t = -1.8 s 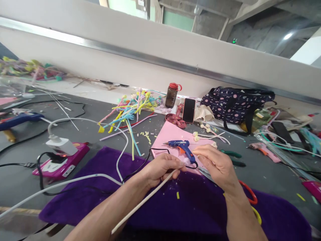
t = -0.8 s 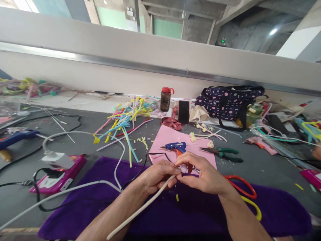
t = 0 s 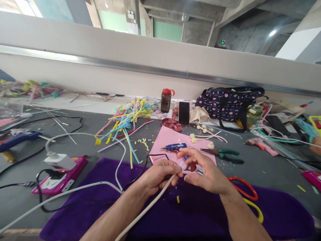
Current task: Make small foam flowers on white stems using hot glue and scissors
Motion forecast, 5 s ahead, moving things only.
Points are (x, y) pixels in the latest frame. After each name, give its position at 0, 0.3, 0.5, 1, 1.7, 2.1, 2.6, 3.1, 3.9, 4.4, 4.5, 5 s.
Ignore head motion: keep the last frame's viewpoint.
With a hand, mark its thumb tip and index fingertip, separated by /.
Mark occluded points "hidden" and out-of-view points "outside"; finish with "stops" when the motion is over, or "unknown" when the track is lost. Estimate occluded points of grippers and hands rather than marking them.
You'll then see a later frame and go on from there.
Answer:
white stem with lilac flower: (152, 203) (166, 198) (173, 194) (176, 193) (176, 196) (177, 195) (177, 195) (178, 196) (174, 194) (173, 198) (172, 197) (170, 196)
red and yellow handled scissors: (238, 191) (238, 191) (238, 191) (238, 191) (238, 191) (238, 191) (238, 191) (238, 191) (238, 191) (227, 188) (226, 188) (230, 190)
left hand: (181, 168)/(182, 177) (176, 160)/(179, 165) (175, 159)/(177, 163) (175, 158)/(172, 166) (178, 161)/(174, 166) (178, 161)/(177, 162) (176, 159)/(174, 165) (177, 159)/(173, 164) (173, 155)/(172, 161) (170, 155)/(170, 161) (169, 155)/(170, 160) (169, 155)/(172, 159)
right hand: (185, 177)/(181, 155) (187, 161)/(185, 153) (182, 164)/(180, 161) (174, 169)/(177, 172) (173, 170)/(174, 174) (175, 167)/(175, 173) (175, 169)/(177, 174) (176, 167)/(175, 171) (225, 149)/(221, 150) (241, 200)/(229, 182) (241, 200)/(230, 181) (246, 200)/(235, 178)

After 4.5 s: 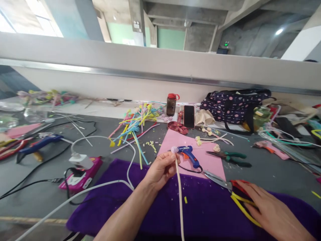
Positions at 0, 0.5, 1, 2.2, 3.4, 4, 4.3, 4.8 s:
white stem with lilac flower: (181, 195) (179, 193) (181, 195) (183, 188) (185, 188) (186, 187) (186, 187) (180, 188)
red and yellow handled scissors: (232, 189) (237, 191) (227, 181) (184, 167) (184, 166) (185, 166) (185, 166) (194, 161)
right hand: (248, 202)/(236, 183) (254, 203)/(242, 180) (225, 190)/(226, 159) (182, 176)/(185, 156) (183, 173)/(185, 155) (183, 172)/(185, 155) (183, 172)/(184, 156) (189, 166)/(192, 151)

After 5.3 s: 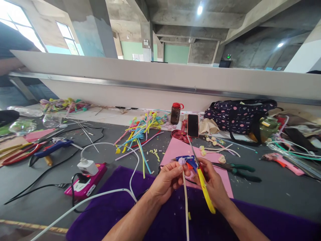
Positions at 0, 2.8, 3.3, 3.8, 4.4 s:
white stem with lilac flower: (186, 201) hidden hidden (173, 216) (171, 215)
red and yellow handled scissors: (199, 171) (240, 207) stops
pale yellow-green pipe cleaner: (143, 159) (132, 159) (126, 157) (131, 164) (138, 139)
light blue pipe cleaner: (145, 158) hidden hidden (110, 186) (123, 157)
right hand: (195, 175)/(196, 160) (145, 175)/(143, 178) (133, 181)/(133, 184) (156, 156)/(154, 154) (163, 131)/(165, 130)

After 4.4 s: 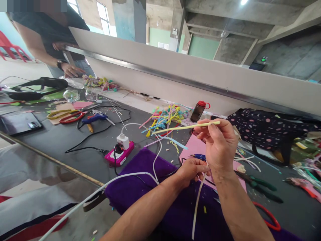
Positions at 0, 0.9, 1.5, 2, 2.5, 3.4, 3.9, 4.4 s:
white stem with lilac flower: (198, 200) (193, 206) (199, 187) (204, 206) (202, 212) (211, 211) stops
pale yellow-green pipe cleaner: (186, 127) (204, 128) (202, 129) (208, 129) (211, 129) (207, 131) (212, 136) (280, 127)
light blue pipe cleaner: (170, 139) (205, 149) (211, 147) (206, 143) (216, 153) (188, 152) (185, 151) (183, 136)
left hand: (210, 170)/(208, 174) (207, 174)/(206, 178) (185, 151)/(190, 153) (203, 170)/(203, 168) (208, 176)/(204, 178) (187, 164)/(190, 156) (182, 144)/(187, 144) (184, 133)/(188, 136)
right hand: (212, 126)/(213, 125) (228, 123)/(226, 123) (223, 124)/(223, 124) (231, 123)/(230, 123) (226, 124)/(225, 125) (226, 123)/(226, 124) (237, 122)/(237, 123) outside

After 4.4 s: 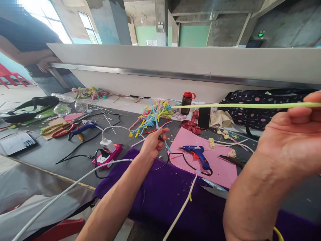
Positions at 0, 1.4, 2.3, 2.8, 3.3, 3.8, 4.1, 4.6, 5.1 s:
red and yellow handled scissors: (223, 193) (223, 193) (223, 193) (223, 193) (223, 193) (232, 197) (235, 197) (260, 204) (211, 133)
pale yellow-green pipe cleaner: (246, 106) (166, 170) (157, 174) (159, 169) (157, 174) (159, 175) (160, 172) (160, 176) (160, 177)
light blue pipe cleaner: (160, 132) hidden (151, 126) stops
left hand: (163, 128)/(168, 130) (159, 161)/(178, 167) (171, 140)/(175, 144) (169, 142)/(169, 145) (167, 143)/(169, 145) (168, 143)/(170, 146) stops
right hand: outside (188, 112)/(187, 112) (168, 125)/(170, 130) (166, 123)/(166, 128) (230, 176)/(228, 177) (255, 216)/(235, 190) (258, 215)/(237, 183) (269, 209)/(255, 183) (232, 161)/(219, 126)

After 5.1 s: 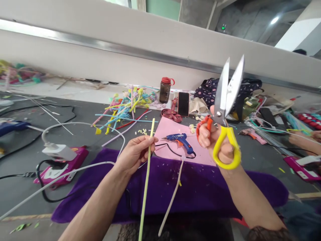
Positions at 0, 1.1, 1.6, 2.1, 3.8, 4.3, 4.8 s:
red and yellow handled scissors: (222, 120) (165, 145) (165, 146) (166, 143) (165, 144) (166, 144) (167, 143)
pale yellow-green pipe cleaner: (147, 177) (141, 178) (141, 177) (150, 175) (133, 184) (133, 184) (141, 182)
left hand: (154, 139)/(156, 142) (150, 138)/(154, 143) (151, 138)/(155, 143) (154, 141)/(159, 148) (153, 141)/(159, 145) (153, 141)/(159, 146) (155, 142)/(159, 150)
right hand: (228, 146)/(206, 113) (165, 153)/(161, 140) (164, 153)/(159, 141) (163, 148)/(161, 142) (164, 151)/(161, 146) unknown

